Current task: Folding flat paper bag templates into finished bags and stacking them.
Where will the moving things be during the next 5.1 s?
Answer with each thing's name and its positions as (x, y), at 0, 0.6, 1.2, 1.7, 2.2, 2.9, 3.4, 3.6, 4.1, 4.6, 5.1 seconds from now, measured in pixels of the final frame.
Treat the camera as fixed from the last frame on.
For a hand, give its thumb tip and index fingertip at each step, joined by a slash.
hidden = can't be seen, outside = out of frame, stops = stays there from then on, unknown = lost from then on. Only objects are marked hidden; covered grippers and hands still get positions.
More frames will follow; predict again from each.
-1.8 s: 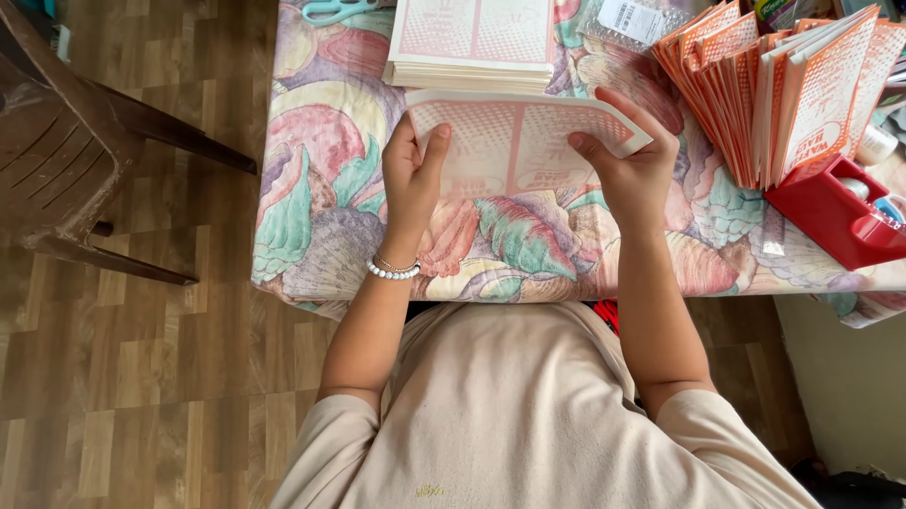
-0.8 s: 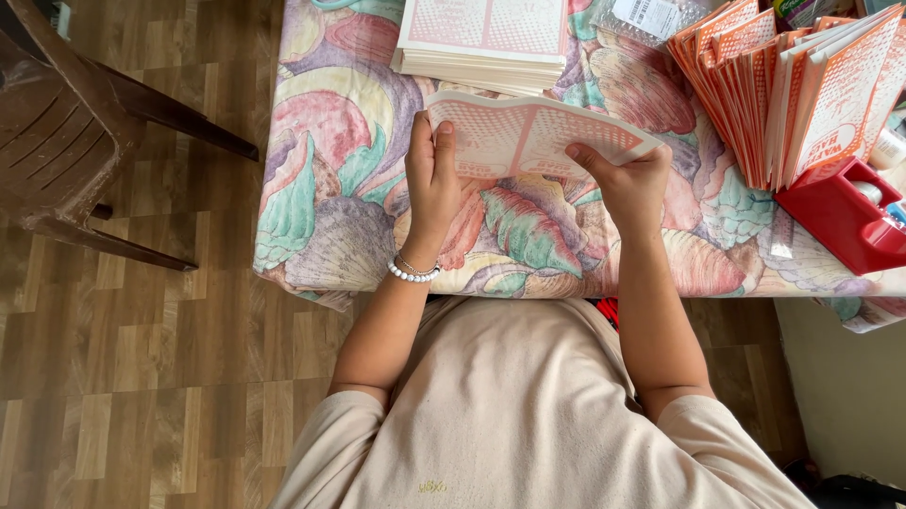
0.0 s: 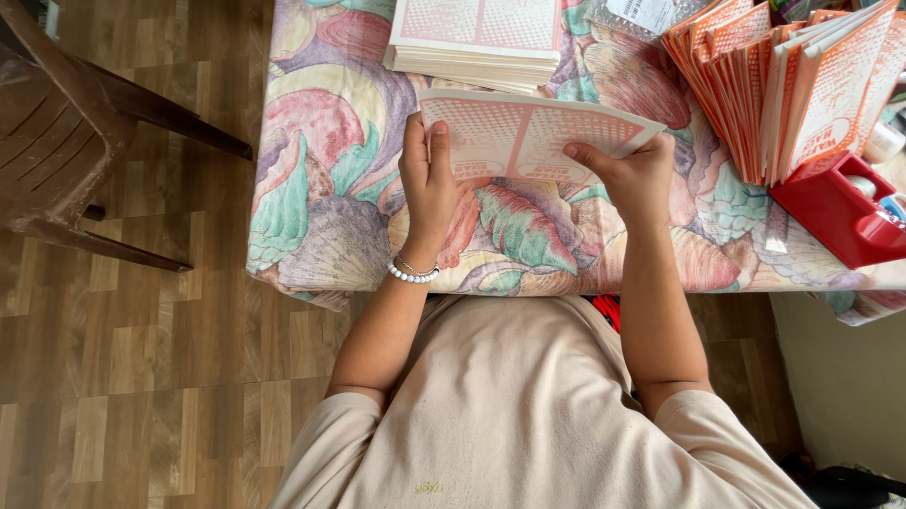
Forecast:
pink and white printed paper bag template: (524, 137) (520, 139) (542, 215) (535, 214) (528, 174) (521, 148) (520, 152) (518, 149) (517, 153) (513, 155) (507, 154)
left hand: (435, 131)/(449, 134) (438, 127)/(452, 131) (457, 197)/(458, 190) (458, 160)/(465, 154) (474, 143)/(469, 121) (445, 137)/(442, 142) (439, 137)/(445, 136) (435, 138)/(440, 133) (438, 146)/(428, 168) stops
right hand: (559, 150)/(583, 132) (573, 116)/(630, 58) (577, 137)/(574, 147) (541, 139)/(536, 145) (561, 104)/(555, 110) (591, 134)/(631, 83) (588, 135)/(624, 87) (584, 136)/(613, 96) (581, 143)/(606, 104) (582, 149)/(601, 123) (534, 126)/(539, 105)

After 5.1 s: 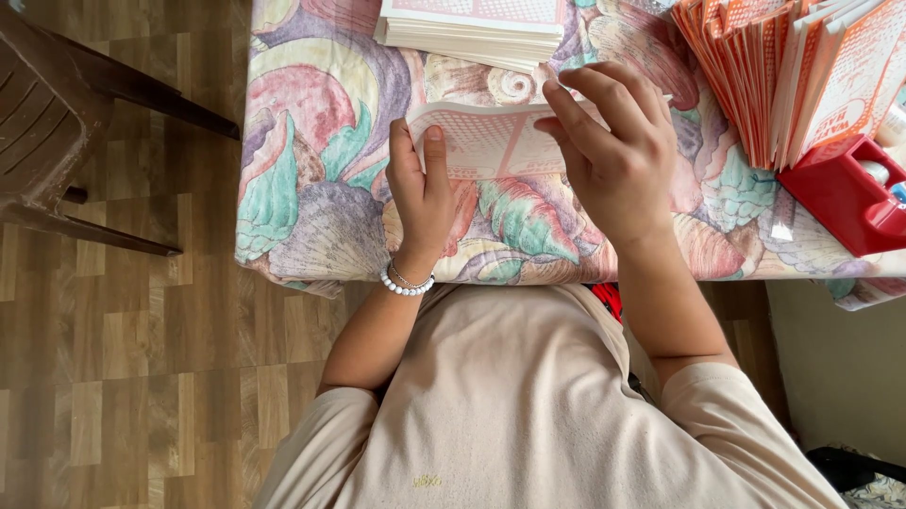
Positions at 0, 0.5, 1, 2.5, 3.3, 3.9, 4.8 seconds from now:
pink and white printed paper bag template: (510, 141) (536, 206) (538, 194) stops
left hand: (430, 132)/(428, 154) (445, 196)/(432, 219) (464, 140)/(471, 130) (467, 143)/(476, 148) (467, 143)/(474, 142) (437, 131)/(442, 133) (490, 175)/(492, 137)
right hand: (540, 112)/(546, 89) (577, 129)/(573, 141) (542, 124)/(538, 125) (529, 147)/(508, 132) (538, 137)/(501, 134) (541, 140)/(501, 135) (532, 147)/(516, 134)

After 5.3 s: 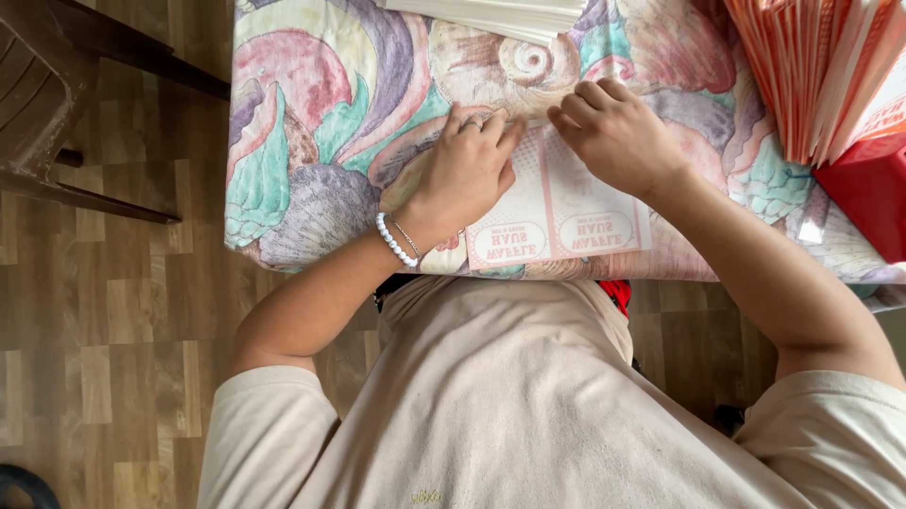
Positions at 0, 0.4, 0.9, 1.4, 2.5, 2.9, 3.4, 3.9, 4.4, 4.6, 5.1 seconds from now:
left hand: (514, 160)/(527, 114) (508, 167)/(522, 120) (523, 159)/(552, 112) (531, 167)/(551, 121) (542, 149)/(572, 112) (557, 148)/(583, 114) (558, 138)/(585, 113) (561, 142)/(597, 111) (555, 145)/(588, 120) (557, 129)/(574, 134) (573, 127)/(584, 120)
right hand: (567, 121)/(558, 112) (571, 125)/(576, 132) (592, 131)/(579, 116) (612, 122)/(606, 122) (631, 116)/(616, 115) (623, 115)/(626, 121) (630, 114)/(618, 110) (649, 115)/(593, 107) (654, 127)/(642, 111) (714, 113)/(662, 96) (717, 171)/(772, 121)

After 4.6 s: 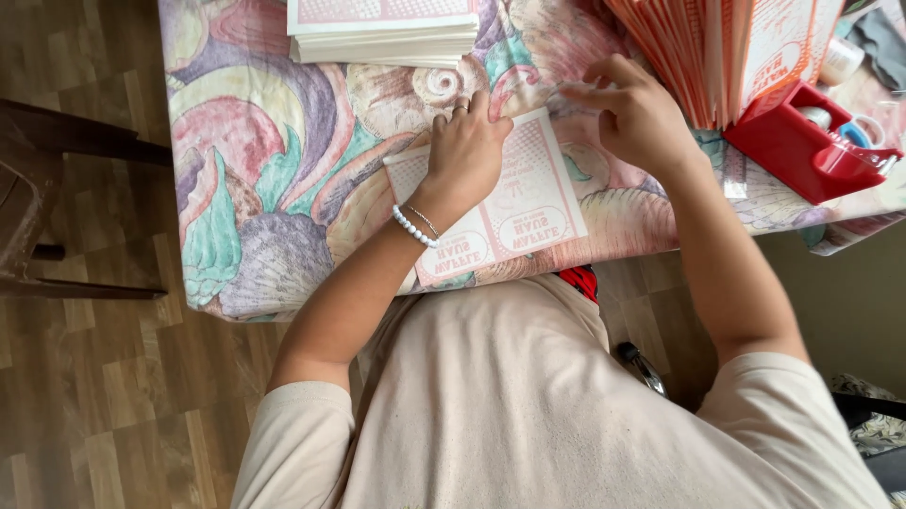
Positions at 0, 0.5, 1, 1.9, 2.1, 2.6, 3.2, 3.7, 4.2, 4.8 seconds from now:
pink and white printed paper bag template: (486, 197) (490, 200) (450, 153) (467, 217) (462, 212) (445, 217) (447, 205) (450, 212) (455, 224) (443, 233)
left hand: (479, 140)/(497, 141) (492, 135)/(501, 127) (365, 149)/(354, 125) (385, 190)/(390, 224) (387, 180)/(391, 213) (369, 160)/(371, 154) (334, 160)/(336, 151) (348, 166)/(346, 161) (353, 177)/(344, 175) (341, 188)/(345, 185)
right hand: (612, 99)/(563, 92) (623, 151)/(655, 97) (488, 148)/(525, 66) (448, 149)/(457, 80) (379, 152)/(369, 106) (382, 163)/(398, 143) (481, 111)/(488, 103) (490, 120)/(505, 114) (508, 138)/(522, 122) (538, 158)/(542, 141)

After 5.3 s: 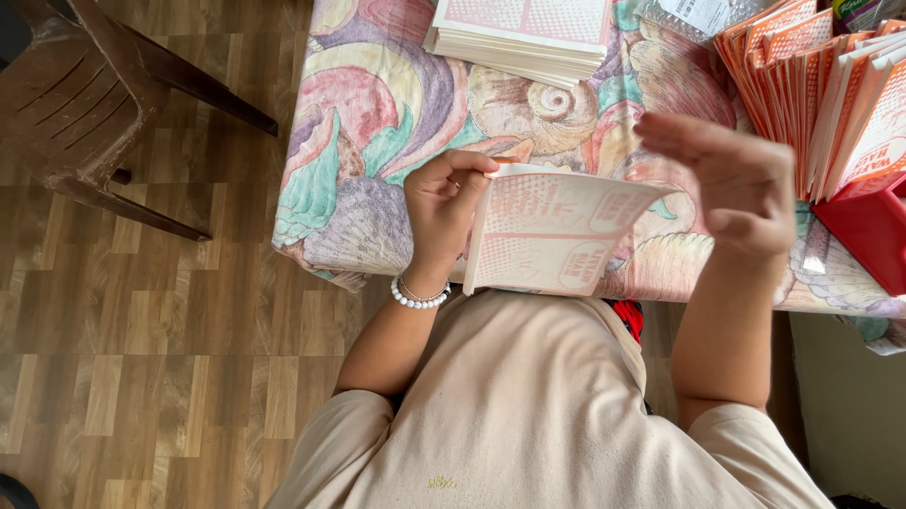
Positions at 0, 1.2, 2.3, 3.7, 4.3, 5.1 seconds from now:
pink and white printed paper bag template: (552, 230) (562, 240) (570, 243) (583, 244) (584, 235) (590, 225)
left hand: (485, 168)/(492, 170) (521, 187)/(518, 182) (518, 191)/(518, 190) (555, 213)/(556, 193) (537, 210)/(550, 204) (564, 217)/(573, 196)
right hand: (704, 222)/(675, 132) (546, 181)/(544, 179) (554, 183)/(554, 187) (567, 188)/(573, 197) (596, 194)/(595, 196) (605, 195)/(616, 192)

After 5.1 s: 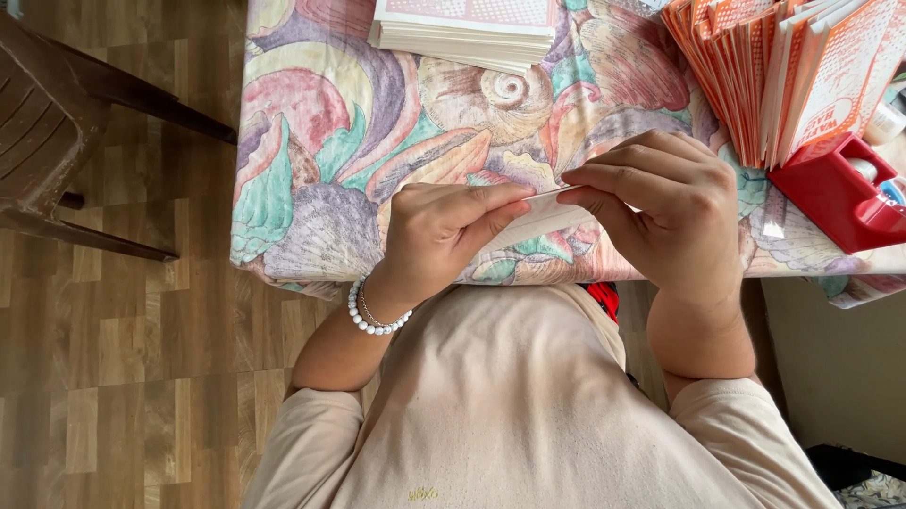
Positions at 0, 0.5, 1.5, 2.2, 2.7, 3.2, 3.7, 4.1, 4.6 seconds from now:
pink and white printed paper bag template: (545, 216) (547, 210) (532, 227) (532, 180) stops
left hand: (520, 210)/(526, 188) (524, 221)/(531, 200) (467, 181)/(465, 171) (476, 138)/(501, 115) (468, 119)/(489, 129) (484, 118)/(512, 104) (499, 110)/(521, 96) (485, 114)/(518, 106) (481, 114)/(509, 106)
right hand: (557, 185)/(568, 181) (555, 197)/(557, 197) (643, 162)/(665, 112) (588, 109)/(582, 94) (556, 95)/(547, 99) (547, 107)/(544, 108) (560, 109)/(526, 104) (555, 117)/(560, 107) (639, 107)/(621, 88)

